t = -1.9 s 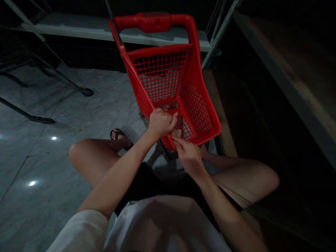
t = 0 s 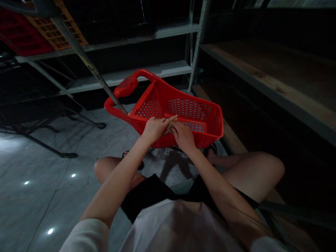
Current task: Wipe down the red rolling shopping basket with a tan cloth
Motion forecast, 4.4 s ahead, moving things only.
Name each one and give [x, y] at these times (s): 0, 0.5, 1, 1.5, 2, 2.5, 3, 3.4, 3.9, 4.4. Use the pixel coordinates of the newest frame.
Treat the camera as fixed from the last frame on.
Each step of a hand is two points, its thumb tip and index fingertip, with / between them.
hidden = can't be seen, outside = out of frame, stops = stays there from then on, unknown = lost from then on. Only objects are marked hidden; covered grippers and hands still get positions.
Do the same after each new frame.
red rolling shopping basket: [168, 112] [172, 113] [167, 116] [159, 116] [160, 115] [160, 116] [162, 115] [157, 113] [157, 116] [143, 107]
tan cloth: [172, 123] [156, 121] [141, 118] [166, 126] [163, 129] [148, 123] [132, 117] [161, 121] [143, 125] [158, 124]
left hand: [169, 128]/[175, 117] [153, 118]/[154, 112] [136, 122]/[140, 118] [156, 132]/[160, 125] [166, 130]/[158, 127] [143, 131]/[149, 121] [139, 130]/[143, 121] [166, 134]/[168, 123] [142, 133]/[141, 123] [163, 139]/[158, 129]
right hand: [173, 129]/[169, 127] [192, 125]/[196, 131] [188, 125]/[192, 131] [187, 127]/[190, 133] [185, 127]/[189, 132] [185, 126]/[189, 131] [186, 125]/[189, 130] [182, 124]/[185, 129] [177, 133]/[174, 133] [155, 120]/[151, 123]

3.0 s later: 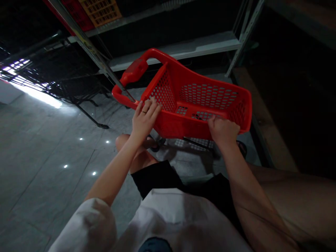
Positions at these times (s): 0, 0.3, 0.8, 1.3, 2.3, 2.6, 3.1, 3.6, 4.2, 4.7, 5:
red rolling shopping basket: [186, 102] [181, 98] [180, 102] [166, 90] [169, 87] [170, 85] [179, 81] [181, 83] [186, 80] [184, 85] [179, 84]
tan cloth: [153, 100] [183, 109] [163, 111] [179, 112] [168, 112] [164, 109] [182, 121] [217, 104] [190, 119] [215, 115] [215, 106]
left hand: [158, 115]/[164, 106] [187, 124]/[192, 112] [161, 118]/[161, 108] [182, 128]/[178, 117] [172, 129]/[173, 119] [170, 127]/[170, 113] [182, 109]/[181, 111] [179, 112]/[174, 118] [189, 106]/[184, 111] [188, 119]/[182, 125] [179, 116]/[174, 123]
right hand: [213, 117]/[216, 124] [208, 115]/[210, 122] [199, 126]/[195, 125] [177, 107]/[172, 109] unknown

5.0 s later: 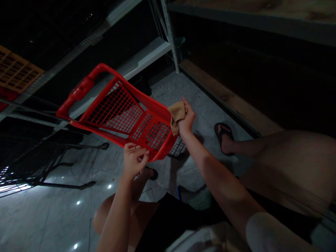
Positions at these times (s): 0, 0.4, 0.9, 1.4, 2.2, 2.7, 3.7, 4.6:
red rolling shopping basket: [129, 118] [119, 117] [113, 126] [113, 127] [110, 133] [110, 129] [135, 131] [158, 92]
tan cloth: [177, 115] [154, 131] [152, 140] [142, 122] [150, 151] [134, 111] [153, 126] [171, 117]
left hand: [147, 150]/[146, 158] [148, 141]/[150, 142] [140, 158]/[142, 161] [135, 176]/[141, 174] [141, 162]/[143, 162] [149, 151]/[149, 151] [163, 170]/[163, 166] [153, 120]/[159, 119]
right hand: [180, 109]/[181, 98] [154, 142]/[155, 128] [156, 142]/[149, 133] [142, 123]/[137, 116] [153, 160]/[146, 150] [132, 117]/[131, 111] [160, 128]/[149, 124] [162, 128]/[164, 116]

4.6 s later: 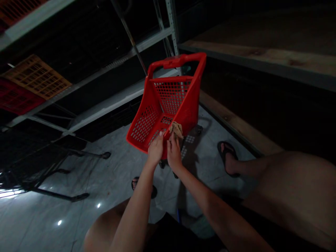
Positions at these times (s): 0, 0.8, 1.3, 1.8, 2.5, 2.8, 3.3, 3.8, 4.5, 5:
red rolling shopping basket: [167, 109] [164, 123] [164, 121] [168, 131] [160, 127] [160, 128] [166, 126] [168, 123] [169, 121] [166, 122]
tan cloth: [177, 130] [201, 80] [189, 126] [205, 93] [174, 148] [144, 156] [159, 171] [175, 173] [191, 177] [181, 162]
left hand: [161, 132]/[166, 132] [173, 156]/[174, 146] [177, 145]/[178, 139] [197, 157]/[195, 143] [181, 146]/[183, 134] [147, 161]/[147, 145] [158, 171]/[161, 157] [171, 175]/[177, 160] [188, 173]/[188, 158] [181, 157]/[184, 147]
right hand: [168, 140]/[171, 129] [196, 88]/[203, 77] [184, 134]/[184, 125] [200, 102]/[197, 98] [182, 152]/[178, 145] [170, 164]/[159, 145] [186, 155]/[171, 145] [198, 154]/[189, 159] [191, 157]/[187, 147] [195, 153]/[195, 152]

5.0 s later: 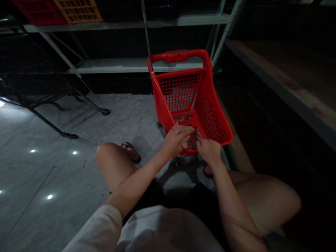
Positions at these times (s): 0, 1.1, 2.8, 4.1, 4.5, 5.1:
red rolling shopping basket: [186, 105] hidden [169, 97] [167, 97] [170, 99] [175, 101]
tan cloth: [185, 141] [179, 125] [168, 118] [173, 135] hidden hidden
left hand: [188, 137]/[193, 131] [187, 132]/[180, 120] [168, 113]/[163, 108] [171, 134]/[169, 126] [159, 109]/[156, 104] [170, 133]/[166, 125]

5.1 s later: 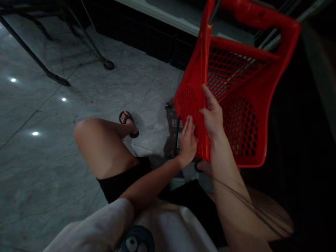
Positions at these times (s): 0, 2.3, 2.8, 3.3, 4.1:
red rolling shopping basket: [231, 91] [230, 83] [232, 75] [251, 81] [248, 82]
tan cloth: hidden [199, 139] [184, 128] [202, 131] [204, 132]
left hand: [194, 127]/[192, 115] [195, 135]/[193, 121] [181, 125]/[180, 111] [197, 133]/[204, 130] [213, 119]/[200, 122]
right hand: [196, 107]/[200, 85] [207, 132]/[205, 116] [190, 109]/[190, 99] [200, 138]/[203, 124] [201, 131]/[210, 123]

